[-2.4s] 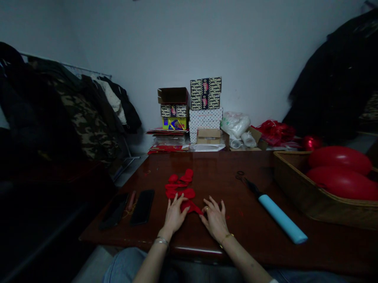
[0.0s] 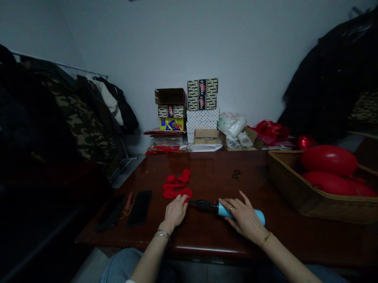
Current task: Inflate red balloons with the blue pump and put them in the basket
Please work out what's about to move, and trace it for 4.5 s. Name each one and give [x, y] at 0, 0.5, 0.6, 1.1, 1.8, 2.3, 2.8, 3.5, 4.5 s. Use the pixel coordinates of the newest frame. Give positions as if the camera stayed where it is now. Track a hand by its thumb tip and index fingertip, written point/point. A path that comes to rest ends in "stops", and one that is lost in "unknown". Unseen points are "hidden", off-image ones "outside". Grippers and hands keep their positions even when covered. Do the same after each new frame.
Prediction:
blue hand pump: [228, 209] [225, 213] [225, 213] [224, 209] [211, 213] [210, 219] [224, 226] [210, 217] [213, 217]
red balloon: [184, 200] [184, 196] [184, 195] [185, 191] [178, 192] [167, 190] [164, 182] [173, 182] [175, 181]
left hand: [186, 203]/[188, 199] [193, 209]/[195, 205] [194, 209]/[196, 206] [192, 201]/[192, 191] [184, 188]/[190, 191] [171, 183]/[176, 188] [173, 179]/[179, 185] [181, 182]/[185, 189] [185, 184]/[188, 190]
right hand: [228, 215]/[219, 199] [226, 218]/[215, 203] [225, 218]/[214, 203] [222, 213]/[216, 197] [209, 217]/[206, 200] [216, 228]/[213, 209] [227, 238]/[224, 216] [211, 226]/[211, 206] [218, 225]/[215, 206]

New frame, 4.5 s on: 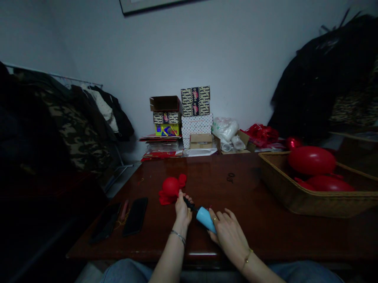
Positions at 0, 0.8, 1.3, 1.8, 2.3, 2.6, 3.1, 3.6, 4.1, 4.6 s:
blue hand pump: [207, 220] [217, 227] [203, 214] [215, 228] [209, 220] [203, 215] [219, 227] [206, 214] [224, 228] [210, 218]
red balloon: [171, 187] [160, 184] [172, 185] [160, 184] [170, 182] [168, 183] [167, 180] [172, 180] [163, 181] [173, 186]
left hand: [181, 189]/[184, 195] [170, 185]/[172, 190] [182, 188]/[185, 195] [171, 186]/[172, 191] [181, 187]/[183, 192] [182, 185]/[182, 193] [180, 183]/[180, 191] [185, 185]/[186, 192] [174, 182]/[176, 189] [186, 190]/[188, 196]
right hand: [213, 228]/[210, 209] [223, 239]/[218, 218] [206, 223]/[205, 206] [222, 238]/[218, 218] [214, 228]/[213, 211] [208, 225]/[208, 207] [225, 236]/[222, 216] [211, 223]/[210, 206] [227, 239]/[224, 218] [212, 227]/[212, 209]

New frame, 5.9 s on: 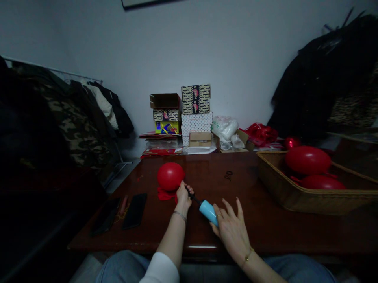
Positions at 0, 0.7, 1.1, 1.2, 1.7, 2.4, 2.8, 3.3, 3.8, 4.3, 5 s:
blue hand pump: [210, 212] [209, 208] [216, 218] [219, 221] [209, 209] [224, 223] [209, 210] [220, 222] [210, 209] [217, 219] [206, 206]
red balloon: [171, 178] [178, 178] [169, 176] [165, 176] [176, 176] [165, 176] [175, 180] [164, 175] [174, 175] [163, 174] [174, 173]
left hand: [183, 180]/[185, 186] [190, 181]/[192, 188] [181, 179]/[183, 185] [179, 178]/[181, 184] [189, 181]/[191, 187] [179, 178]/[181, 184] [188, 184]/[190, 190] [179, 178]/[181, 184] [189, 181]/[190, 187] [179, 176]/[180, 183] [187, 178]/[189, 185]
right hand: [213, 221]/[214, 205] [211, 216]/[214, 203] [218, 225]/[219, 209] [222, 228]/[222, 212] [211, 216]/[214, 202] [226, 230]/[226, 214] [211, 218]/[212, 203] [222, 229]/[222, 213] [212, 217]/[214, 203] [219, 227]/[220, 210] [208, 213]/[211, 200]

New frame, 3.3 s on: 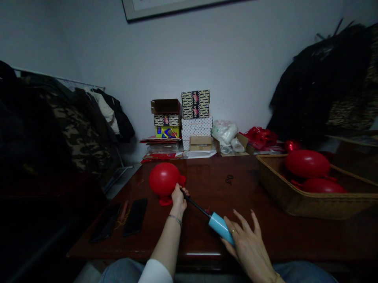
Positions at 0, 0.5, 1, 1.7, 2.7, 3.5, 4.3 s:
blue hand pump: [220, 227] [210, 214] [218, 224] [206, 211] [207, 210] [216, 222] [208, 213]
red balloon: [164, 179] [174, 179] [163, 178] [174, 178] [172, 177] [169, 178] [174, 181]
left hand: [179, 183]/[181, 188] [189, 185]/[190, 191] [179, 181]/[180, 187] [187, 182]/[189, 189] [186, 181]/[189, 189] [182, 181]/[185, 187] [188, 183]/[191, 191]
right hand: [223, 235]/[222, 218] [212, 222]/[214, 207] [219, 232]/[220, 215] [208, 218]/[211, 205] [208, 218]/[212, 204] [218, 229]/[219, 214] [210, 219]/[213, 207]

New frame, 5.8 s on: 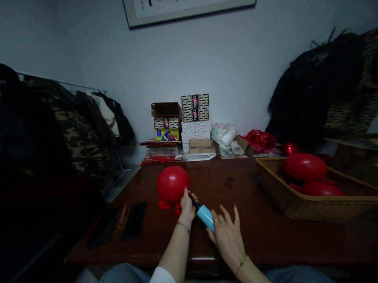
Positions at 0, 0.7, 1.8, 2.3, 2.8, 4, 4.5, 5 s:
blue hand pump: [207, 218] [220, 231] [219, 231] [215, 226] [208, 218] [208, 218] [219, 230] [217, 228]
right hand: [210, 226]/[212, 211] [224, 241]/[224, 224] [222, 239]/[222, 223] [218, 233]/[219, 219] [211, 225]/[214, 212] [210, 224]/[214, 211] [222, 239]/[222, 223] [221, 235]/[221, 220]

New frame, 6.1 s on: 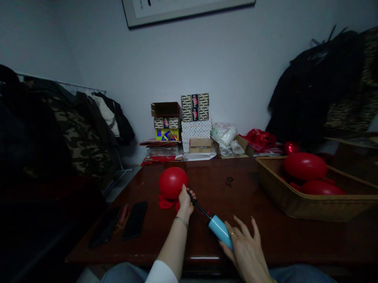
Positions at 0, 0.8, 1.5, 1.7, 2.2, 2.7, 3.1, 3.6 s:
blue hand pump: [220, 230] [217, 227] [211, 218] [209, 217] [226, 238] [211, 217] [214, 223] [226, 234]
right hand: [222, 239]/[223, 223] [220, 235]/[222, 220] [214, 224]/[216, 212] [211, 222]/[213, 211] [228, 249]/[229, 230] [214, 223]/[215, 212] [217, 231]/[219, 218] [228, 244]/[229, 228]

